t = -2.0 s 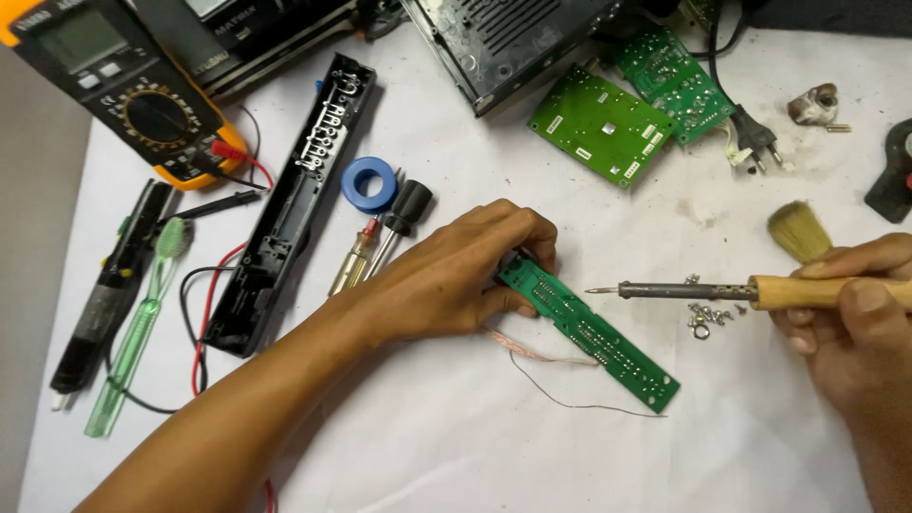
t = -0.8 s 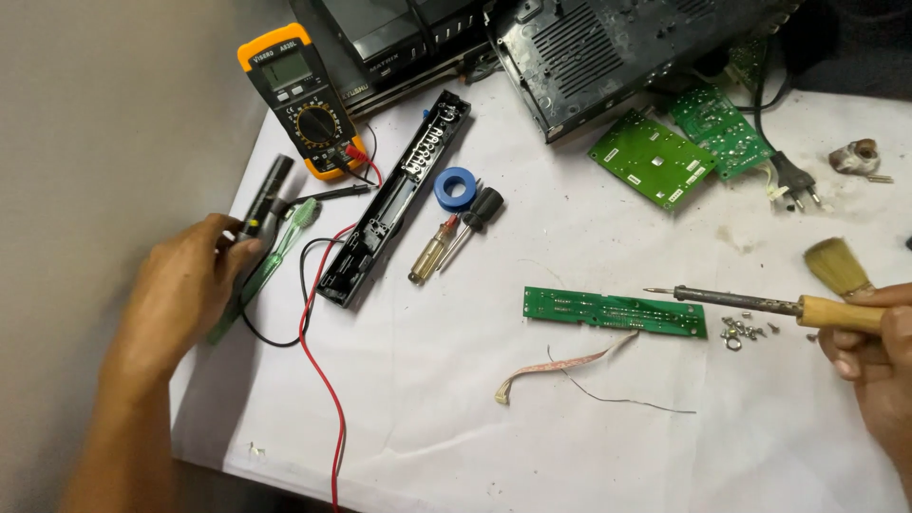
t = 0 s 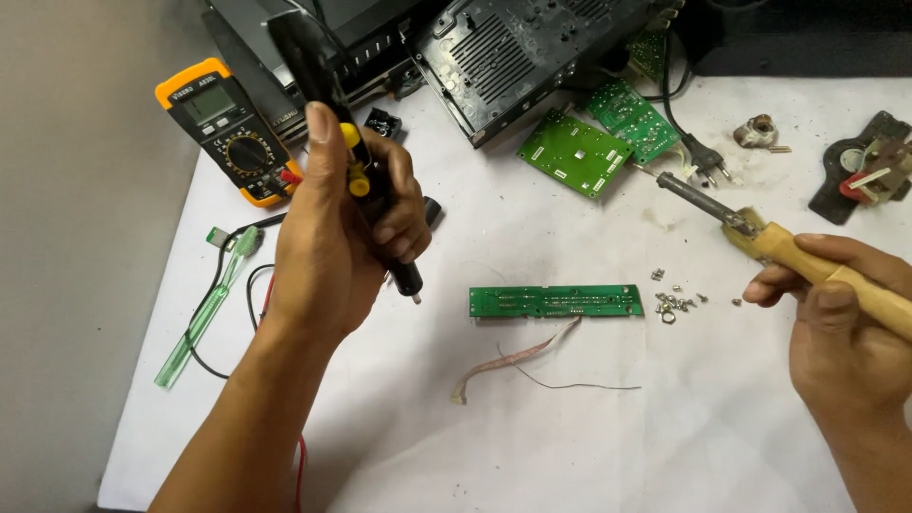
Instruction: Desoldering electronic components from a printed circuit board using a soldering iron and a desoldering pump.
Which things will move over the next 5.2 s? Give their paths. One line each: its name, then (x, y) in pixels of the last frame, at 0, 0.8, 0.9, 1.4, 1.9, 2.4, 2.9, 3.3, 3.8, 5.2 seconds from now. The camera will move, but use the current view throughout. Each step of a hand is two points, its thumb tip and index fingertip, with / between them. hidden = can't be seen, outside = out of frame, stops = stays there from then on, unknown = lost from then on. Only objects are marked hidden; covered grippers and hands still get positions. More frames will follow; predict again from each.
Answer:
soldering iron with wooden handle: (770, 241) (704, 295) (681, 301) (682, 301) (673, 295) (665, 268) (680, 241) (771, 160) (674, 260) (787, 229)
black and yellow desoldering pump: (359, 171) (422, 191) (418, 193) (399, 182) (413, 185) (419, 184) (408, 187) (405, 186) (407, 190) (468, 248)
left hand: (315, 111)/(400, 189) (407, 185)/(440, 186) (413, 198)/(434, 201) (402, 189)/(411, 180) (414, 191)/(430, 161) (420, 191)/(438, 162) (410, 193)/(422, 156) (407, 193)/(419, 151) (408, 193)/(422, 156) (489, 313)/(467, 263)
right hand: (834, 293)/(805, 243) (776, 310)/(768, 291) (745, 312)/(746, 297) (753, 312)/(751, 293) (736, 290)/(738, 282) (728, 244)/(710, 254) (763, 208)/(730, 219) (821, 164)/(811, 159) (746, 224)/(720, 238) (903, 206)/(849, 215)

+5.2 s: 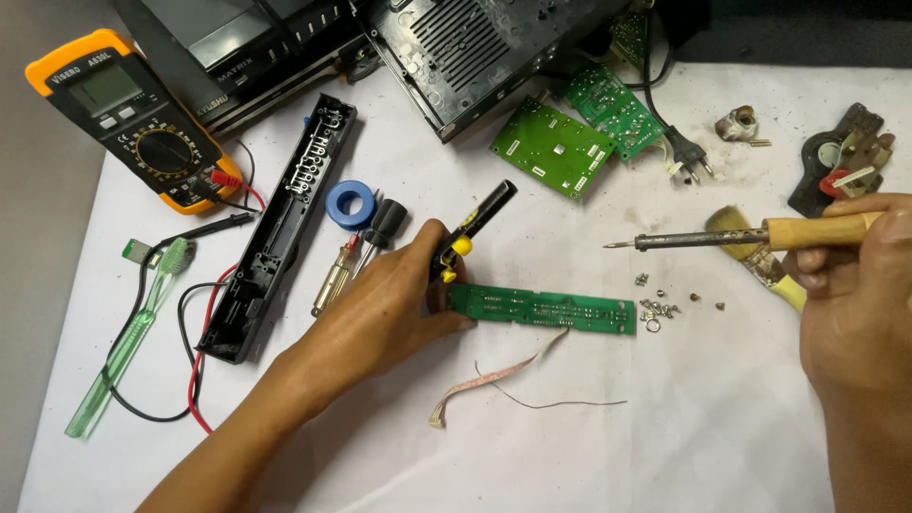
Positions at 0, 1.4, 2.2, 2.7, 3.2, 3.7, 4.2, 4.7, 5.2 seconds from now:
long narrow green circuit board with ribbon cable: (540, 308) (561, 281) stops
soldering iron with wooden handle: (777, 234) (681, 256) (701, 270) (673, 317) (665, 320) stops
black and yellow desoldering pump: (442, 259) (368, 232) (380, 225) (405, 243) (408, 245) (415, 247) (428, 251) (449, 249) (462, 250)
left hand: (467, 329)/(440, 276) (386, 241)/(394, 241) (397, 239)/(403, 224) (423, 258)/(422, 232) (427, 261)/(429, 235) (435, 263)/(433, 238) (449, 267)/(443, 246) (468, 266)/(466, 237) (481, 267)/(485, 240)
right hand: (901, 213)/(839, 218) (762, 227)/(733, 235) (800, 259)/(772, 247) (751, 360)/(745, 315) (741, 366)/(741, 320) (732, 382)/(728, 330) (724, 374)/(722, 332) (733, 369)/(726, 326) (736, 379)/(728, 331)

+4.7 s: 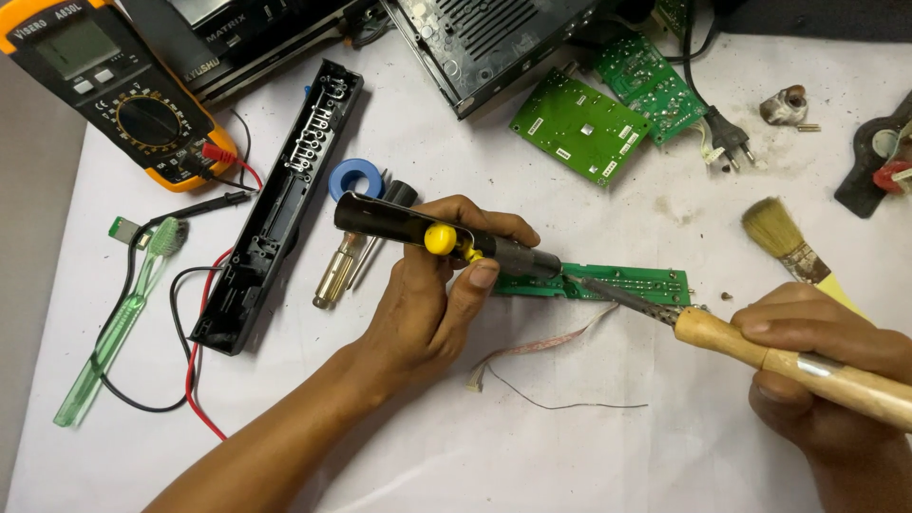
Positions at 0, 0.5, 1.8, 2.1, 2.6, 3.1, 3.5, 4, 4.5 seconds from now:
soldering iron with wooden handle: (688, 325) (686, 327) (707, 325) (758, 301) (713, 281) (704, 289) (753, 288) (718, 287) (714, 288)
black and yellow desoldering pump: (465, 244) (478, 244) (474, 244) (314, 189) (374, 203) (303, 203) (275, 224) (276, 192) (273, 207)
left hand: (486, 265)/(483, 230) (500, 266)/(504, 233) (502, 272)/(500, 236) (325, 195)/(344, 166) (393, 212)/(403, 166) (138, 165)/(287, 267) (135, 174)/(261, 272) (241, 179)/(299, 242) (137, 186)/(270, 254)
right hand: (768, 381)/(760, 331) (769, 390)/(762, 337) (807, 387)/(792, 325) (907, 358)/(851, 301) (817, 303)/(804, 269) (803, 321)/(803, 277) (893, 340)/(847, 285) (830, 323)/(808, 279) (821, 326)/(801, 282)

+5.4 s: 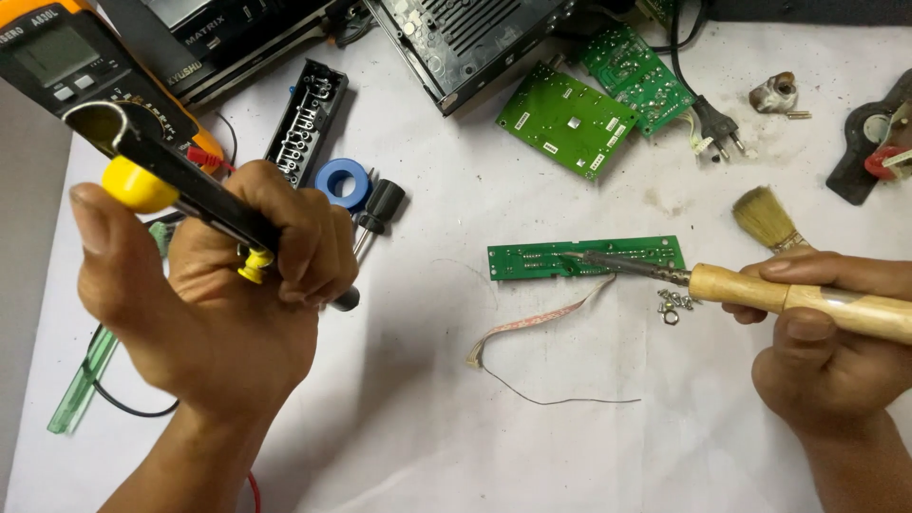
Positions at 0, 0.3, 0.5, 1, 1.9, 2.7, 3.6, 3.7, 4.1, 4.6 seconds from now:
soldering iron with wooden handle: (703, 282) (701, 281) (702, 283) (698, 284) (693, 287) (687, 292) (683, 295) (682, 295) (686, 296) (689, 295)
black and yellow desoldering pump: (255, 237) (252, 229) (244, 223) (311, 182) (403, 209) (440, 210) (446, 212) (447, 212) (448, 213) (455, 211)
left hand: (100, 206)/(280, 276) (197, 213)/(274, 276) (209, 222)/(277, 251) (346, 194)/(327, 158) (439, 227)/(393, 201) (471, 229)/(435, 196) (476, 233)/(443, 196) (478, 233)/(445, 195) (478, 234)/(449, 196) (481, 235)/(453, 196)
right hand: (811, 320)/(784, 276) (807, 318)/(785, 271) (807, 318)/(789, 273) (800, 314)/(791, 273) (789, 312)/(785, 278) (776, 323)/(781, 286) (768, 340)/(773, 292) (766, 339)/(777, 290) (772, 335)/(778, 296) (775, 335)/(776, 296)

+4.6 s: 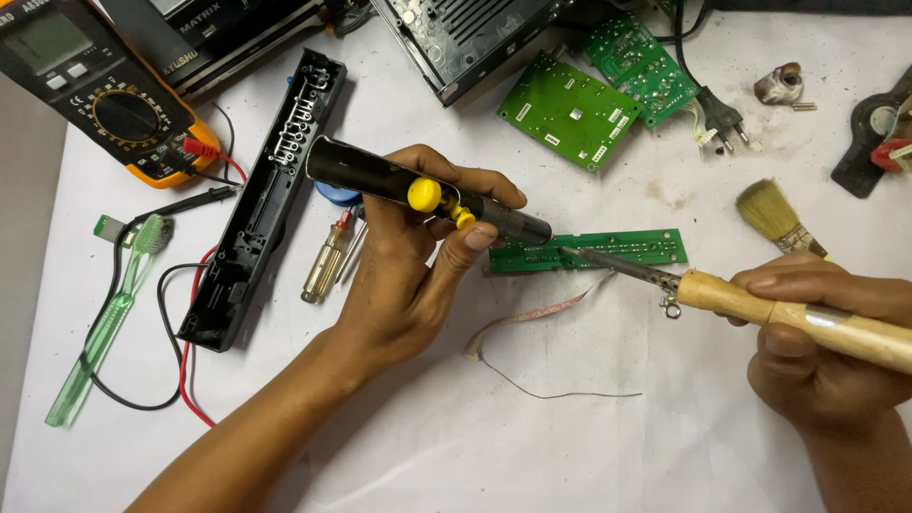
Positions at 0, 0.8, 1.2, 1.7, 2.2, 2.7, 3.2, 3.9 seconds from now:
soldering iron with wooden handle: (691, 288) (681, 300) (669, 311) (672, 305) (673, 305) (674, 307) (676, 306) (741, 299)
black and yellow desoldering pump: (455, 201) (519, 164) (511, 159) (521, 162) (535, 156) (535, 155) (538, 160) (482, 86)
left hand: (481, 225)/(452, 186) (546, 188)/(527, 114) (541, 184)/(525, 119) (549, 188)/(539, 119) (567, 182)/(557, 118) (566, 180)/(555, 115) (569, 183)/(559, 114) (516, 100)/(505, 69)
right hand: (778, 328)/(779, 289) (751, 346)/(753, 303) (727, 373)/(727, 323) (734, 361)/(733, 311) (737, 357)/(739, 313) (737, 364)/(736, 314) (739, 362)/(741, 311) (846, 342)/(835, 310)

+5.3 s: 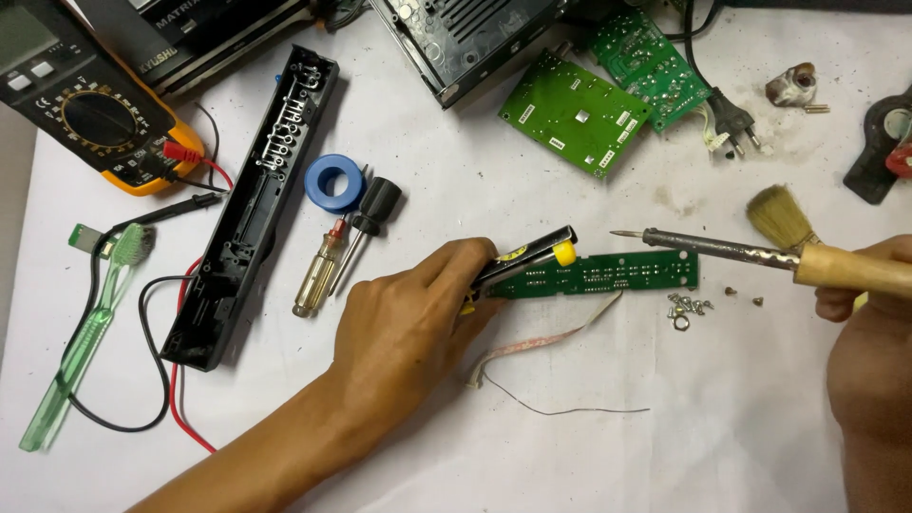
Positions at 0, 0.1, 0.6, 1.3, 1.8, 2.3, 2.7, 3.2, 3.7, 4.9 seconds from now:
long narrow green circuit board with ribbon cable: (590, 275) (588, 279) (585, 280) (584, 282) (575, 291) (572, 300) stops
soldering iron with wooden handle: (808, 264) (810, 265) (820, 269) (818, 267) (818, 263) (838, 222) (837, 213) (822, 201) (820, 209) (808, 215)
black and yellow desoldering pump: (470, 286) (463, 291) (469, 301) (460, 298) (448, 307) (421, 260) (392, 245) (384, 238) (168, 216) (137, 283)
left hand: (493, 298)/(481, 268) (487, 296)/(479, 270) (485, 289)/(478, 286) (479, 296)/(474, 279) (476, 310)/(463, 291) (447, 279)/(435, 230) (376, 218)/(405, 213) (352, 191)/(382, 211) (112, 235)/(190, 197) (92, 364)/(201, 240)
right hand: (910, 284)/(857, 273) (893, 271)/(852, 285) (901, 290)/(850, 280) (898, 266)/(848, 286) (893, 272)/(855, 275) outside/(906, 212) outside/(898, 199) (905, 215)/(850, 222) outside/(885, 196) outside/(866, 197)

